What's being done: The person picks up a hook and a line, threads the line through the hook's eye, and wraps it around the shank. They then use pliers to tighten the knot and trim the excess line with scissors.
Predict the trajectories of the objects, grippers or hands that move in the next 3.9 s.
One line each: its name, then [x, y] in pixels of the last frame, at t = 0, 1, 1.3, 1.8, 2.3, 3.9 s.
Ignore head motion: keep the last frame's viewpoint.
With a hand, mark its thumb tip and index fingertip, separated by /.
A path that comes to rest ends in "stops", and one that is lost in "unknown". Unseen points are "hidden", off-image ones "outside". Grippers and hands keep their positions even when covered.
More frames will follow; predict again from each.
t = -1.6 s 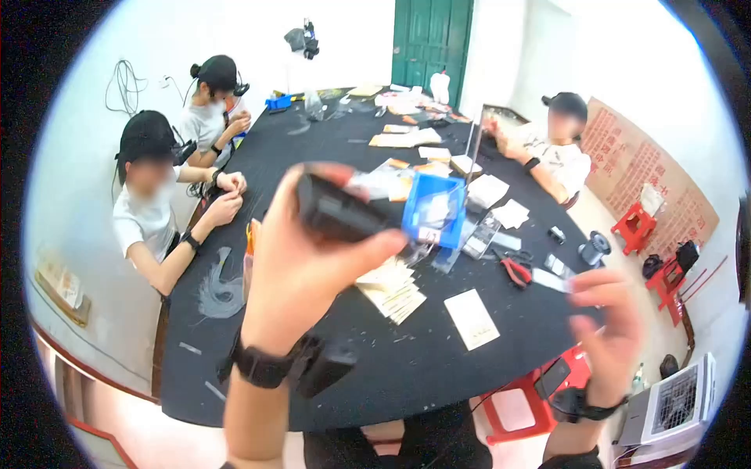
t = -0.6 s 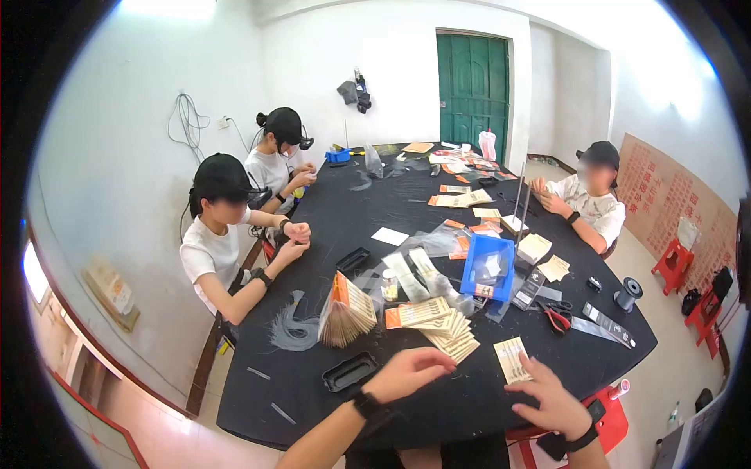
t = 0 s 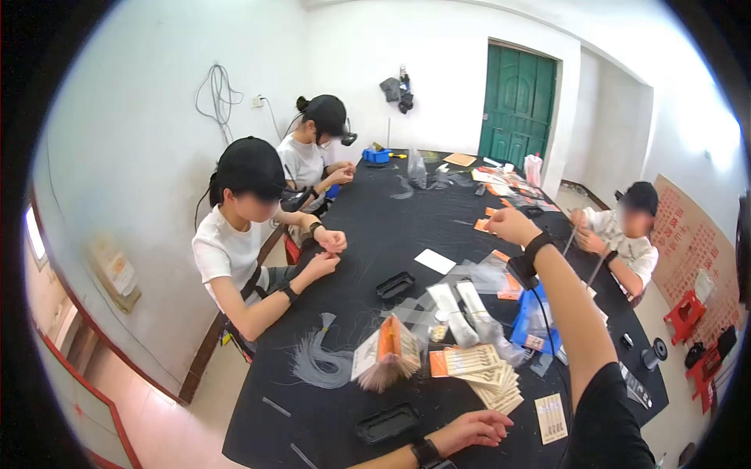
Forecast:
thin clear fishing line strand: hidden hidden hidden hidden [466, 234] [528, 389]
left hand: [493, 429]/[509, 423] [490, 427]/[507, 423] [490, 428]/[507, 424] [491, 428]/[508, 426] [493, 428]/[507, 423] [474, 405]/[500, 406]
right hand: [487, 228]/[484, 229] [455, 249]/[456, 248] [456, 247]/[457, 247] [456, 254]/[461, 248] [473, 224]/[477, 232] [548, 393]/[537, 380]

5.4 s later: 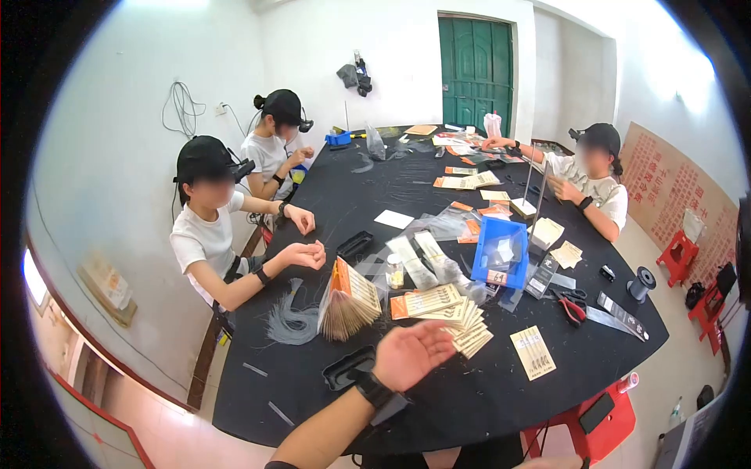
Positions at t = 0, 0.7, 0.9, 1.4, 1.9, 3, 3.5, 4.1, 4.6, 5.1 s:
thin clear fishing line strand: hidden hidden hidden [418, 322] [434, 341] hidden hidden hidden [426, 335] [431, 342]
small metal fishing hook: hidden hidden hidden [420, 320] hidden hidden hidden hidden [428, 338] [433, 345]
left hand: [404, 325]/[436, 319] [367, 308]/[388, 290] [369, 310]/[390, 293] [388, 315]/[407, 311] [429, 333]/[449, 339] unknown
right hand: outside [419, 336]/[427, 330] [411, 331]/[423, 328] [424, 320]/[432, 319] [439, 346]/[444, 343] unknown

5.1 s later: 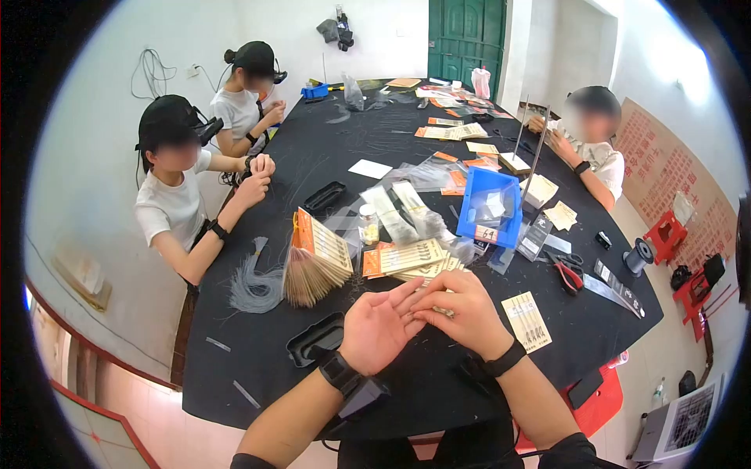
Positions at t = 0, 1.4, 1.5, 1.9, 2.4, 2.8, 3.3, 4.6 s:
thin clear fishing line strand: [411, 310] [425, 311] stops
small metal fishing hook: [413, 313] [427, 310] stops
left hand: [384, 293]/[423, 281] [418, 307]/[421, 313] [421, 309]/[422, 316] stops
right hand: [424, 315]/[424, 308] [433, 313]/[439, 307] [434, 312]/[440, 307] [436, 312]/[441, 308] [434, 311]/[435, 307] [435, 311]/[439, 307] [434, 311]/[428, 300] [434, 310]/[434, 305]

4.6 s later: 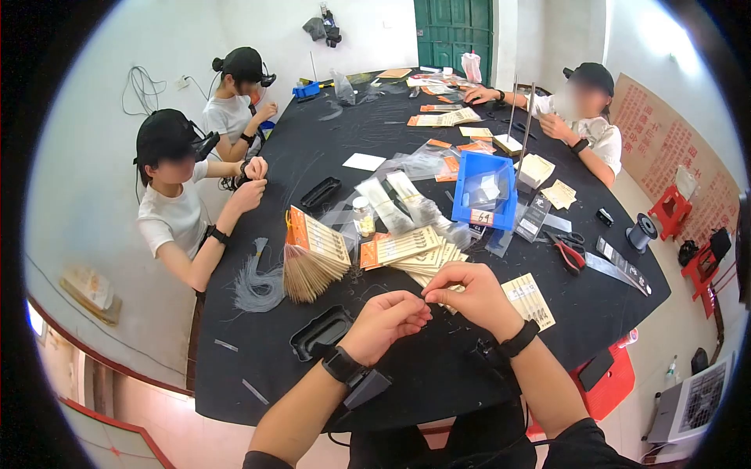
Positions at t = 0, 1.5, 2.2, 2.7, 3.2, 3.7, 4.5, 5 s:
thin clear fishing line strand: [424, 300] [425, 296] [417, 284] [442, 285] [446, 268] [448, 268] [432, 301] [426, 297]
small metal fishing hook: [425, 299] [427, 295] [464, 251] [456, 280] [477, 247] [458, 257] [432, 298] [428, 295]
left hand: [418, 301]/[424, 306] [419, 298]/[422, 301] [370, 285]/[377, 254] [423, 312]/[419, 269] [399, 303]/[392, 278] [413, 320]/[407, 288] [424, 311]/[426, 308] [421, 303]/[423, 306]
right hand: [430, 297]/[429, 292] [431, 294]/[430, 288] [465, 254]/[466, 251] [455, 277]/[455, 276] [476, 245]/[477, 247] [458, 255]/[461, 260] [434, 295]/[438, 302] [434, 289]/[428, 292]

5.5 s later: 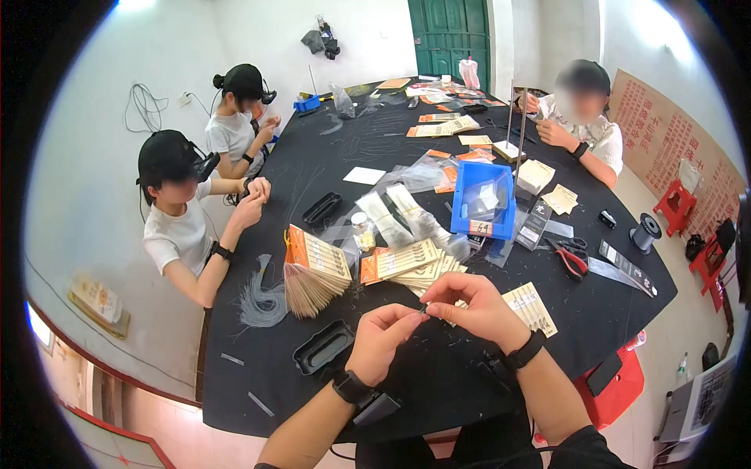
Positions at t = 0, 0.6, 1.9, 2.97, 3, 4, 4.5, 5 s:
right hand: [429, 310]/[426, 301] [428, 311]/[432, 306] [430, 315]/[432, 311] [430, 314]/[434, 308] [430, 314]/[435, 308] [431, 323]/[431, 310] [433, 320]/[432, 316] [433, 319]/[434, 316]

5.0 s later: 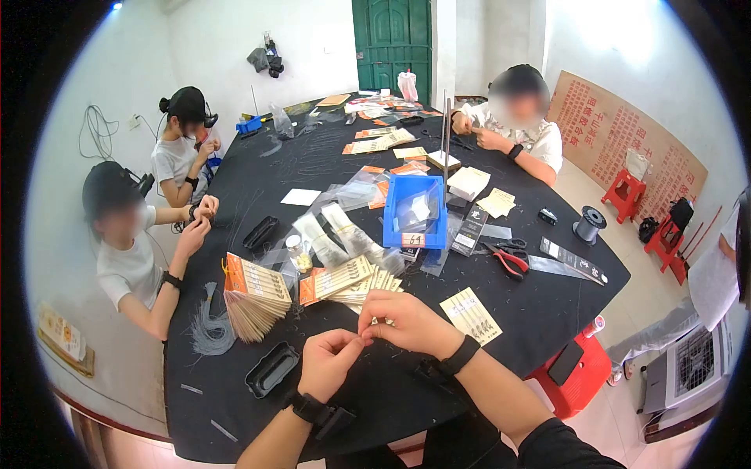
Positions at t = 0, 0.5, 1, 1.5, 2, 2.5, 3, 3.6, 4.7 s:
left hand: [361, 340]/[367, 344] [362, 341]/[368, 344] [358, 337]/[365, 338] [354, 333]/[361, 332] [354, 335]/[356, 331] [357, 341]/[358, 335] [361, 345]/[359, 341] stops
right hand: [369, 334]/[369, 331] [369, 332]/[370, 329] [366, 319]/[370, 314] [363, 322]/[366, 316] [363, 325]/[367, 317] [364, 331]/[365, 322] [369, 337]/[369, 330] [373, 339]/[372, 335] [372, 329]/[370, 326]

